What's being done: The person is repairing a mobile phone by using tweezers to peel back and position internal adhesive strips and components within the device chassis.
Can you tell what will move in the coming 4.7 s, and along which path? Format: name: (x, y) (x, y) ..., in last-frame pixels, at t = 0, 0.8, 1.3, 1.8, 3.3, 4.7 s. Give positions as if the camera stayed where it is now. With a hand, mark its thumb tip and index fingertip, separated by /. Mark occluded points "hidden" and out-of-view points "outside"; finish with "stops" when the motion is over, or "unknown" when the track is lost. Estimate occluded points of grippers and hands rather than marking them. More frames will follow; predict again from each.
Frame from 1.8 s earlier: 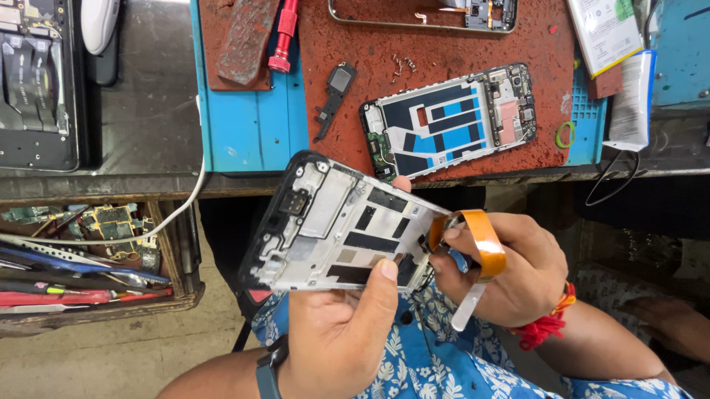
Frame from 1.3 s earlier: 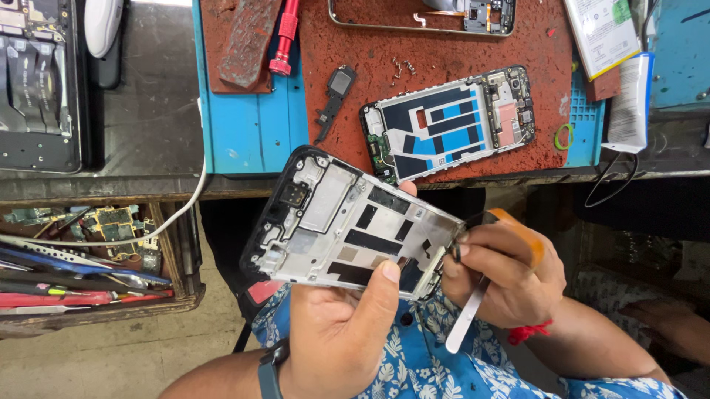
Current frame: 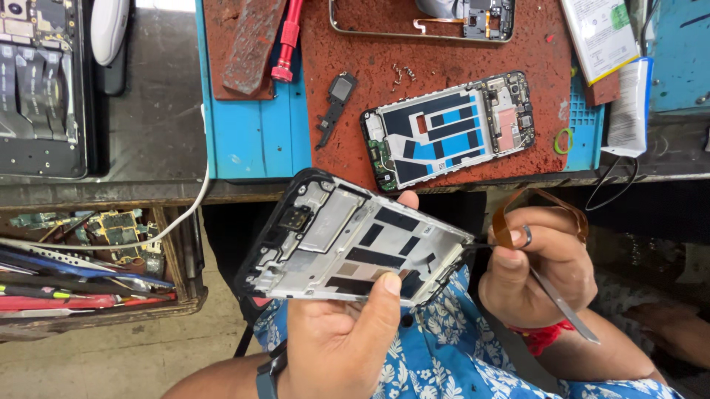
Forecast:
silver phone midframe with black strips: (355, 242) (140, 111) outside outside outside outside
orange flex ribbon cable: (541, 197) (603, 178) (570, 181) (553, 179) (433, 234) (371, 228)
metal tweezers: (546, 288) (636, 265) (594, 244) (578, 245) (466, 298) hidden
left hand: (392, 279)/(375, 208) (164, 154)/(47, 21) outside outside (410, 284)/(430, 249) (364, 265)/(346, 215)
right hand: (507, 245)/(519, 231) (578, 215)/(578, 208) (547, 212)/(553, 209) (530, 212)/(539, 208) (415, 292)/(426, 268) (502, 103)/(488, 105)

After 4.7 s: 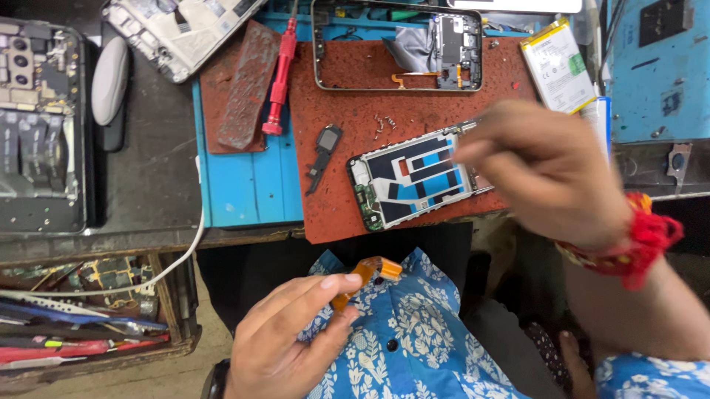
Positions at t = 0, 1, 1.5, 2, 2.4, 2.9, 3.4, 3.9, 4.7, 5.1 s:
orange flex ribbon cable: (364, 274) (420, 101) (396, 85) stops
metal tweezers: hidden (546, 200) (642, 213) (504, 247) (612, 261) (556, 336) (556, 312) (504, 257) (498, 255) (499, 253)
left hand: (356, 313)/(336, 270) (415, 128)/(438, 39) (430, 190)/(454, 139) (424, 238)/(427, 195) (431, 240)/(442, 196) (457, 316)/(480, 285) (448, 273)/(453, 247) (407, 241)/(413, 215) (407, 241)/(410, 218) (402, 238)/(407, 219)
right hand: (469, 165)/(460, 164) (509, 214)/(509, 204) (646, 206)/(598, 206) (468, 215)/(483, 218) (530, 260)/(530, 245) (514, 346)/(507, 330) (505, 285)/(522, 281) (478, 228)/(482, 225) (475, 229)/(476, 221) (474, 225)/(478, 220)

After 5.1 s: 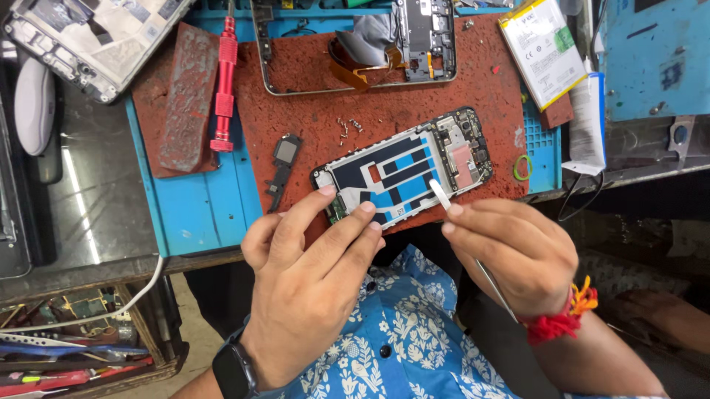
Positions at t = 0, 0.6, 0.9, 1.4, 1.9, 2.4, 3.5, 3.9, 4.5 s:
metal tweezers: (475, 255) (434, 278) (417, 278) (418, 282) (441, 282) (499, 296) (527, 232) (521, 230) (512, 232)
left hand: (370, 249)/(374, 228) (372, 245)/(352, 210) (370, 244)/(351, 209) (369, 246)/(351, 209) (373, 246)/(360, 206) (450, 303)/(474, 251) (428, 238)/(418, 178) (426, 233)/(418, 178) (423, 233)/(418, 178)
right hand: (449, 224)/(451, 221) (411, 261)/(408, 248) (392, 259)/(388, 247) (393, 260)/(390, 249) (408, 257)/(409, 252) (521, 321)/(473, 290) (467, 209)/(499, 202) (462, 201)/(490, 204) (455, 199)/(481, 207)

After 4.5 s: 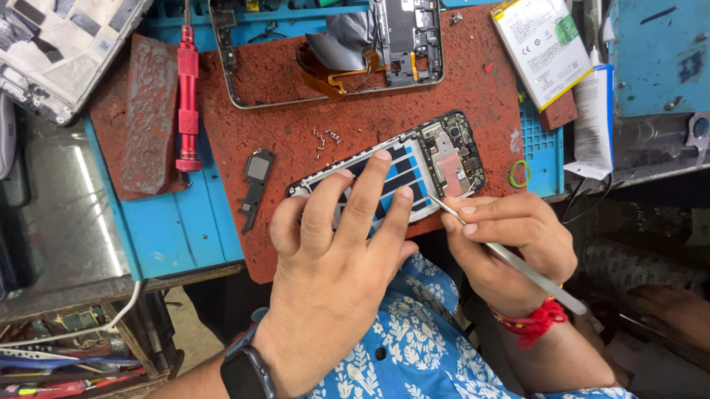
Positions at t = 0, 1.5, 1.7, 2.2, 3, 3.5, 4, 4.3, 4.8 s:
metal tweezers: (506, 254) (508, 254) (507, 254) (489, 256) (464, 257) (453, 279) (420, 293) (466, 267) (506, 251)
left hand: (409, 254)/(402, 197) (403, 208)/(437, 174) (409, 202)/(430, 185) (356, 286)/(348, 245) (357, 273)/(342, 229) (356, 276)/(343, 228) (352, 273)/(342, 228) (356, 277)/(343, 228) (357, 278)/(343, 232)
right hand: (445, 215)/(472, 226) (449, 216)/(474, 229) (448, 216)/(475, 230) (458, 279)/(448, 238) (400, 280)/(416, 172) (406, 303)/(381, 236) (389, 324)/(354, 248) (422, 293)/(394, 228) (462, 269)/(433, 206)

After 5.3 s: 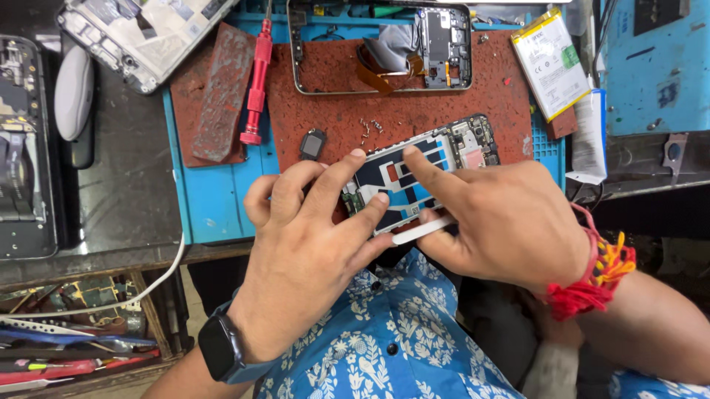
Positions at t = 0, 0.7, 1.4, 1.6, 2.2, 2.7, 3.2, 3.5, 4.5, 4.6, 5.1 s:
metal tweezers: (449, 219) (422, 234) (471, 200) (489, 203) (491, 226) (624, 233) (529, 207) (535, 231) (530, 225) (530, 223) (530, 212)
left hand: (388, 247)/(383, 203) (385, 244)/(378, 206) (390, 246)/(383, 204) (391, 247)/(383, 204) (391, 248)/(382, 205) (421, 242)/(405, 188) (434, 227)/(422, 178) (432, 226)/(421, 177) unknown
right hand: (425, 228)/(413, 150) (408, 239)/(374, 178) (447, 201)/(424, 147) (470, 197)/(448, 143) (470, 209)/(449, 167) outside/(614, 237) (492, 200)/(520, 187) (496, 217)/(529, 201) (490, 212)/(514, 210) (491, 211)/(513, 209) (494, 206)/(512, 203)

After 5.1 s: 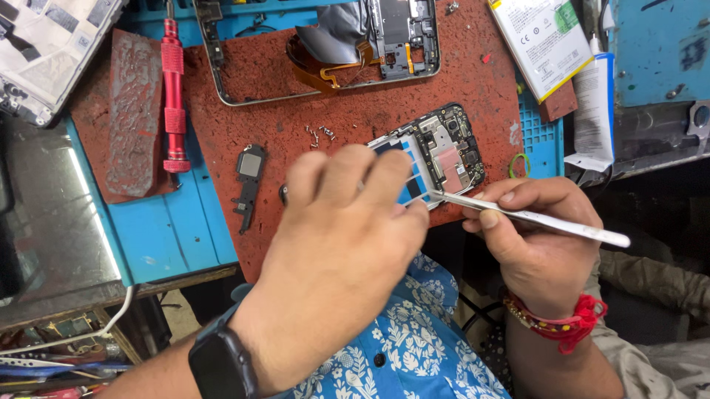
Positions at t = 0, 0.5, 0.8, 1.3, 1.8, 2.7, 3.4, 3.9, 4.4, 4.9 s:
metal tweezers: (530, 217) (534, 241) (532, 231) (578, 252) (544, 212) (553, 214) (574, 224) (548, 236) (543, 235) (542, 224)
right hand: (487, 210)/(509, 205) (483, 224)/(509, 223) (483, 217)/(507, 216) (529, 246)/(547, 228) (501, 229)/(538, 190) (512, 243)/(537, 195) (515, 249)/(552, 237) (483, 222)/(524, 225) (473, 215)/(515, 222) (472, 207)/(512, 214)

